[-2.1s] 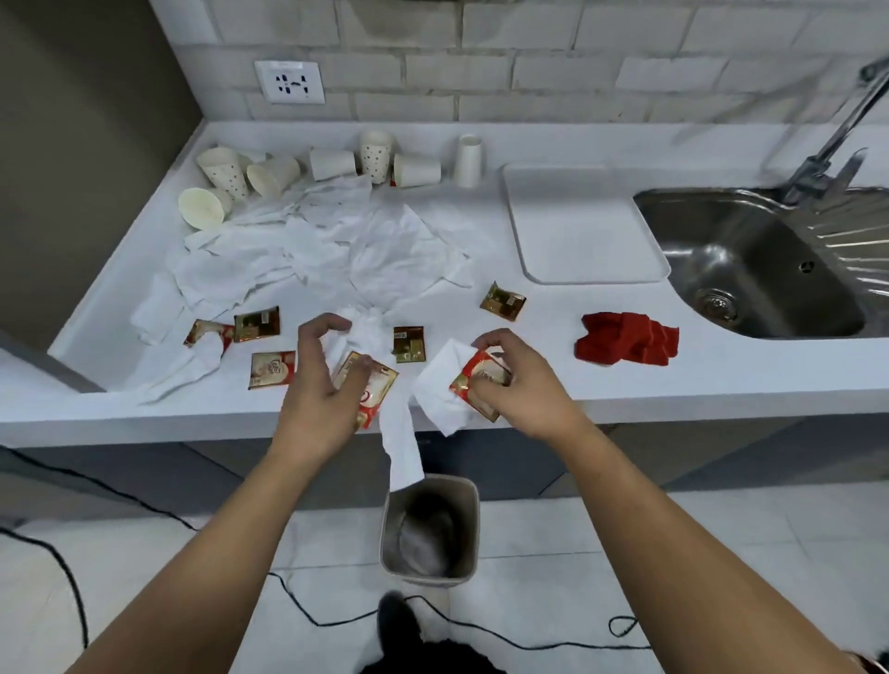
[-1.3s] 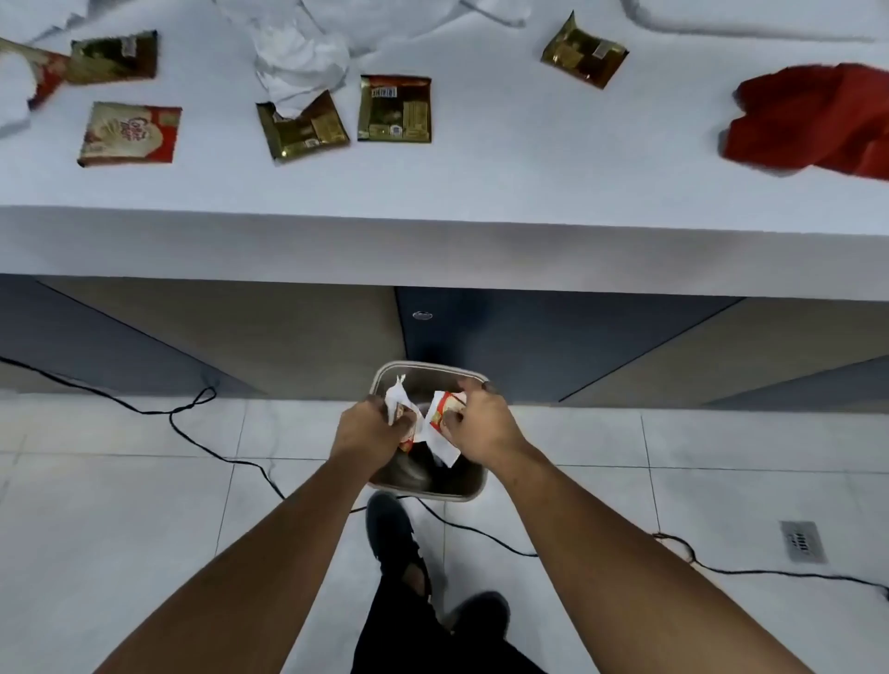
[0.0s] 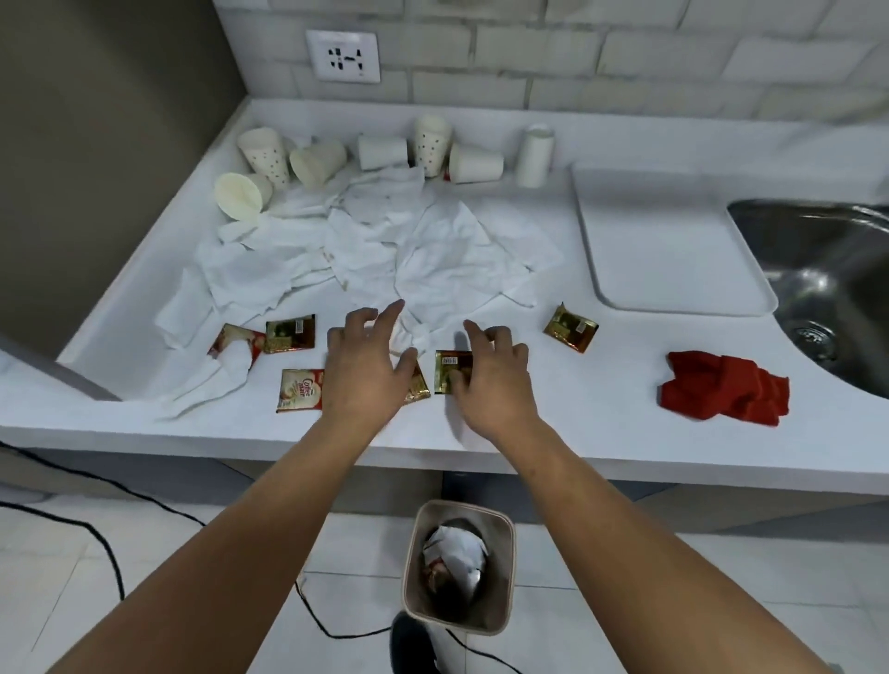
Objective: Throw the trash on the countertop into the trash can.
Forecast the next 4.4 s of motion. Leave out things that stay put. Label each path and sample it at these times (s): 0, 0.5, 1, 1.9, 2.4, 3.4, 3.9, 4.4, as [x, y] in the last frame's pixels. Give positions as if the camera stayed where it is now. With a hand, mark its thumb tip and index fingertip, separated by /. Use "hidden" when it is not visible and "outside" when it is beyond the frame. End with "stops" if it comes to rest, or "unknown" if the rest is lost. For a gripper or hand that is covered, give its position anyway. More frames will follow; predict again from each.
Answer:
crumpled tissue ball: [408, 335] [382, 293] [369, 290] [428, 368] [445, 546] [435, 558] stops
gold sachet: [453, 371] [459, 290] [436, 276] [534, 352] [508, 551] hidden hidden hidden
large white tissue: [451, 264] [451, 264] [440, 257] [496, 376] [486, 574] [468, 565] stops
left hand: [411, 350]/[393, 303] [386, 293]/[380, 271] [374, 280]/[358, 276] [427, 367]/[425, 344] [442, 551]/[449, 538] [445, 503]/[445, 500] [424, 381]/[411, 348] [424, 383]/[402, 358]
right hand: [456, 370]/[469, 324] [464, 290]/[471, 292] [453, 282]/[444, 268] [531, 366]/[542, 325] [506, 565]/[504, 528] [499, 514]/[490, 501] [560, 344]/[564, 322] [566, 344]/[571, 305]

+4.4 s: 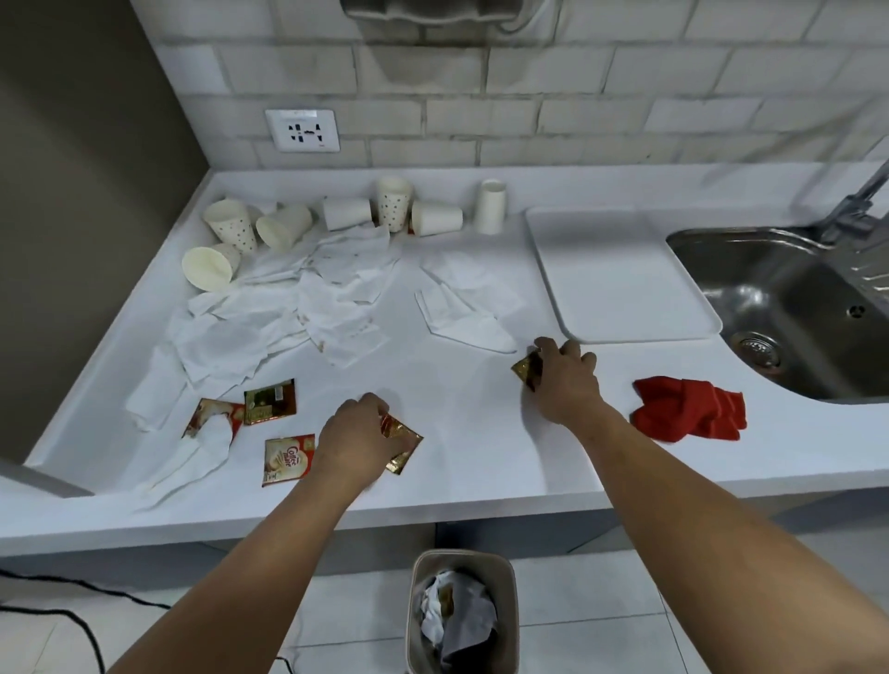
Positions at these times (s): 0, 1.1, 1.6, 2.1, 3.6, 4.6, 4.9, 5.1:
gold sachet: [397, 442] [455, 325] [427, 315] [416, 393] hidden hidden hidden hidden
gold sachet: [529, 368] [464, 295] [501, 287] [526, 398] hidden hidden hidden hidden
folded white tissue: [463, 320] [481, 330] [467, 328] [448, 415] hidden hidden hidden hidden
flat white tissue: [475, 282] [451, 279] [482, 262] [495, 340] [464, 603] stops
twisted white tissue: [187, 461] [187, 461] [187, 461] [187, 461] [187, 461] [187, 461] [215, 439] [219, 437]
left hand: [410, 437]/[385, 414] [459, 310]/[449, 312] [429, 294]/[422, 279] [409, 382]/[402, 341] [443, 598]/[425, 589] [253, 467]/[238, 474] [209, 464]/[188, 418] [191, 461]/[189, 436]
right hand: [540, 383]/[540, 345] [476, 293]/[484, 275] [506, 260]/[508, 266] [541, 370]/[532, 380] [495, 609]/[491, 593] [317, 473]/[312, 446] [276, 463]/[272, 420] [284, 454]/[290, 413]

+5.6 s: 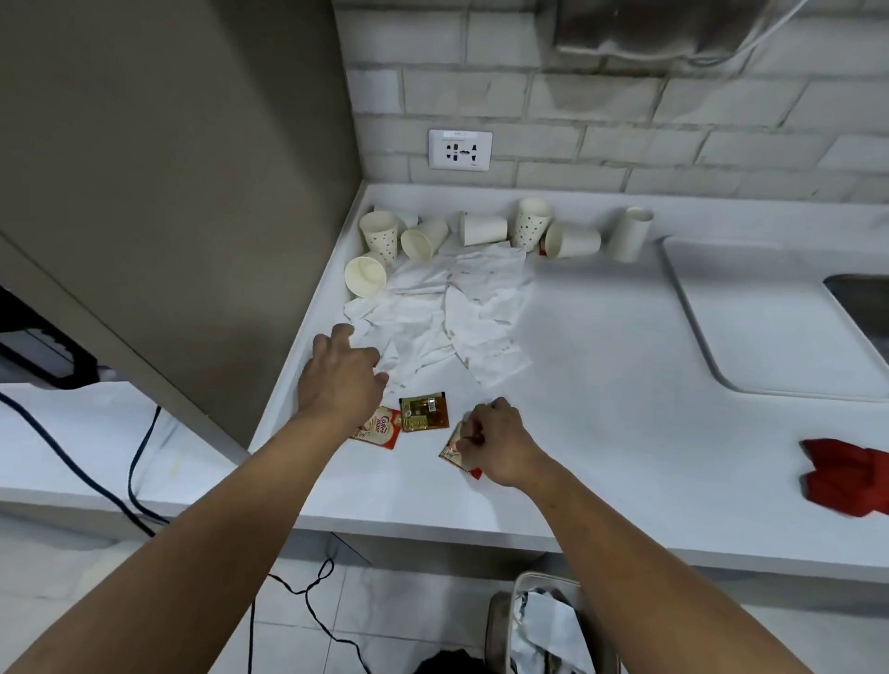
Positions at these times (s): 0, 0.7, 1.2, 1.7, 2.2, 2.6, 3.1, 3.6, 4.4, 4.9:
red creamer sachet: [463, 450] [465, 447] [490, 371] [403, 327] [376, 323] [372, 319] [377, 325] [376, 320] [382, 318] [388, 323]
gold sachet: [424, 411] [424, 411] [424, 411] [424, 411] [414, 411] [441, 403] [486, 340] [490, 337] [482, 283] [482, 287]
white tissue sheet: [389, 328] [398, 321] [405, 304] [372, 337] [370, 313] [375, 313] [382, 312] [384, 308] [392, 302] [391, 304]
creased white tissue: [489, 352] [489, 352] [489, 352] [489, 352] [489, 352] [489, 352] [490, 334] [485, 341] [480, 270] [484, 272]
left hand: [384, 370]/[373, 362] [382, 353]/[377, 344] [358, 305]/[347, 308] [376, 300]/[388, 308] [370, 314]/[367, 309] [364, 311]/[353, 314] [369, 316]/[357, 317] [368, 311]/[357, 314] [376, 306]/[373, 302] [382, 310]/[380, 303]
right hand: [461, 442]/[469, 436] [481, 430]/[476, 420] [504, 368]/[502, 374] [409, 339]/[411, 342] [424, 420]/[414, 388] [449, 402]/[447, 393] [485, 342]/[504, 338] [497, 344]/[500, 341] [486, 294]/[496, 292] [486, 299]/[494, 295]

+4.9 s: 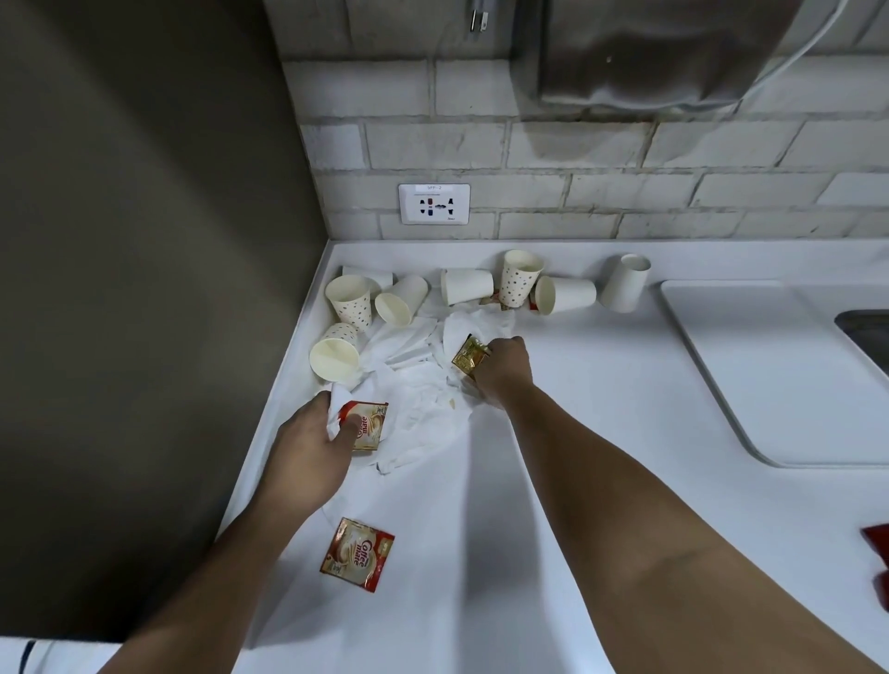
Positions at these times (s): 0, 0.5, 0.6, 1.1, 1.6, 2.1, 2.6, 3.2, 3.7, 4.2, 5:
red creamer sachet: [363, 425] [360, 428] [359, 426] [392, 353] [509, 418] [695, 662] outside hidden hidden hidden hidden
gold sachet: [471, 356] [486, 338] [487, 335] [548, 307] [695, 414] outside outside hidden hidden hidden hidden
white tissue sheet: [365, 403] [369, 405] [369, 401] [427, 338] [505, 431] outside outside outside outside outside hidden
creased white tissue: [472, 341] [473, 328] [475, 320] [539, 299] [629, 390] [755, 641] outside outside outside stops
left hand: [354, 412]/[351, 400] [353, 414]/[351, 403] [351, 413]/[348, 403] [376, 340]/[377, 326] [496, 397]/[494, 385] [675, 630]/[669, 617] outside outside outside outside [376, 552]/[346, 508]
right hand: [477, 371]/[485, 363] [491, 344]/[499, 362] [491, 342]/[501, 362] [539, 324]/[550, 300] [665, 422]/[654, 405] outside/[833, 652] outside outside outside outside [446, 540]/[436, 525]

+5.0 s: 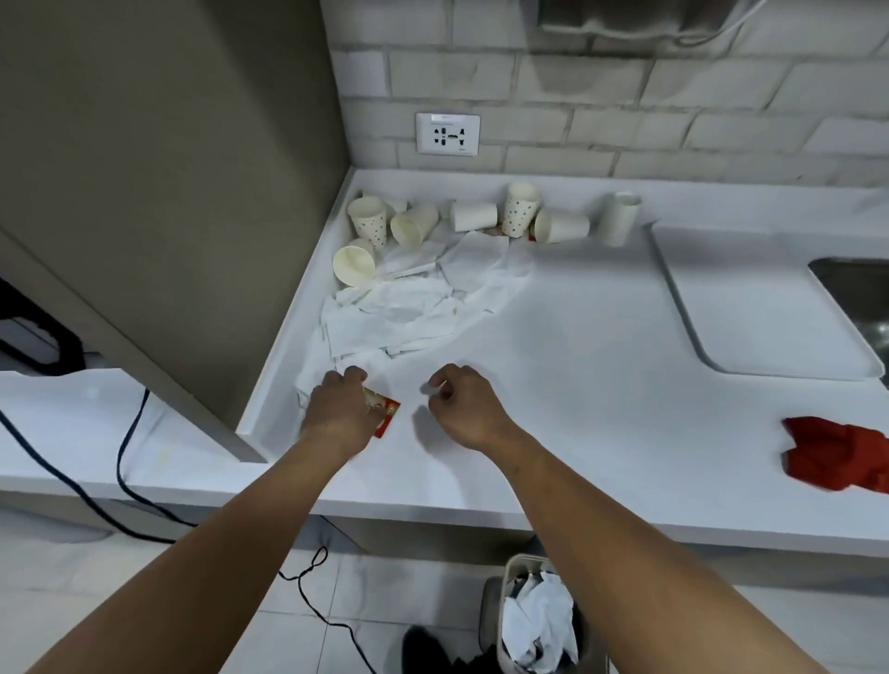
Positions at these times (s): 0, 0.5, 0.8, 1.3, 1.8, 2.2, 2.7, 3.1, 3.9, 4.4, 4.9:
red creamer sachet: [379, 411] [362, 386] [344, 360] [357, 329] [342, 303] [338, 337] [343, 340] [342, 340] [355, 318] [380, 306] [423, 303]
folded white napkin: [369, 367] [369, 367] [369, 367] [389, 290] [338, 318] [333, 367] [337, 370] [338, 372] [354, 357] [381, 349] [422, 345]
gold sachet with white tissue: hidden hidden hidden hidden hidden [394, 309] [379, 316] [386, 314] [427, 267] [460, 290] [521, 283]
left hand: [383, 406]/[360, 375] [371, 378]/[357, 388] [351, 352]/[342, 355] [350, 314]/[350, 319] [337, 289]/[335, 297] [328, 320]/[330, 305] [333, 323]/[332, 308] [335, 323]/[333, 307] [346, 300]/[344, 288] [373, 289]/[382, 275] [414, 284]/[425, 278]
right hand: [438, 396]/[431, 388] [396, 365]/[381, 354] [396, 370]/[381, 353] [431, 325]/[418, 309] [428, 323]/[412, 306] [400, 346]/[383, 326] [378, 340]/[394, 315] [387, 339]/[390, 315] [441, 260]/[449, 273] [492, 282]/[484, 265] [560, 281]/[547, 278]

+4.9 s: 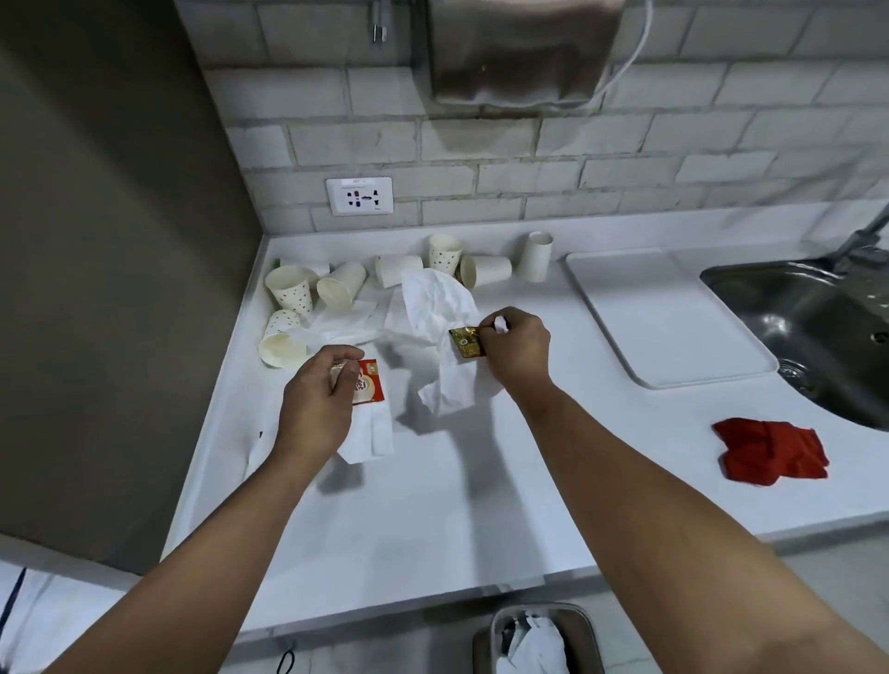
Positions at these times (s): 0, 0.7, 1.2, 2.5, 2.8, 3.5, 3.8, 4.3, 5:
red creamer sachet: [360, 382] [544, 508] [609, 668] outside outside outside outside hidden hidden
folded white napkin: [365, 424] [547, 541] outside outside outside outside outside hidden hidden
gold sachet with white tissue: [457, 342] [588, 486] [626, 631] [528, 667] [534, 659] [534, 659] [534, 659] [534, 659] hidden
rumpled white tissue: hidden [298, 447] [298, 447] [298, 447] [298, 447] [298, 447] [298, 447] [296, 424] [294, 391]
left hand: [348, 362]/[358, 354] [539, 501]/[552, 482] [602, 671]/[624, 649] outside/[524, 637] [554, 667]/[536, 632] [452, 581]/[430, 559] [348, 488]/[322, 456] [300, 456]/[301, 438] [282, 400]/[279, 389]
right hand: [494, 334]/[482, 333] [649, 480]/[638, 482] [682, 626]/[678, 633] outside/[545, 632] [578, 668]/[571, 635] [539, 556]/[538, 573] [409, 485]/[412, 463] [368, 419]/[371, 395] [422, 365]/[414, 342]

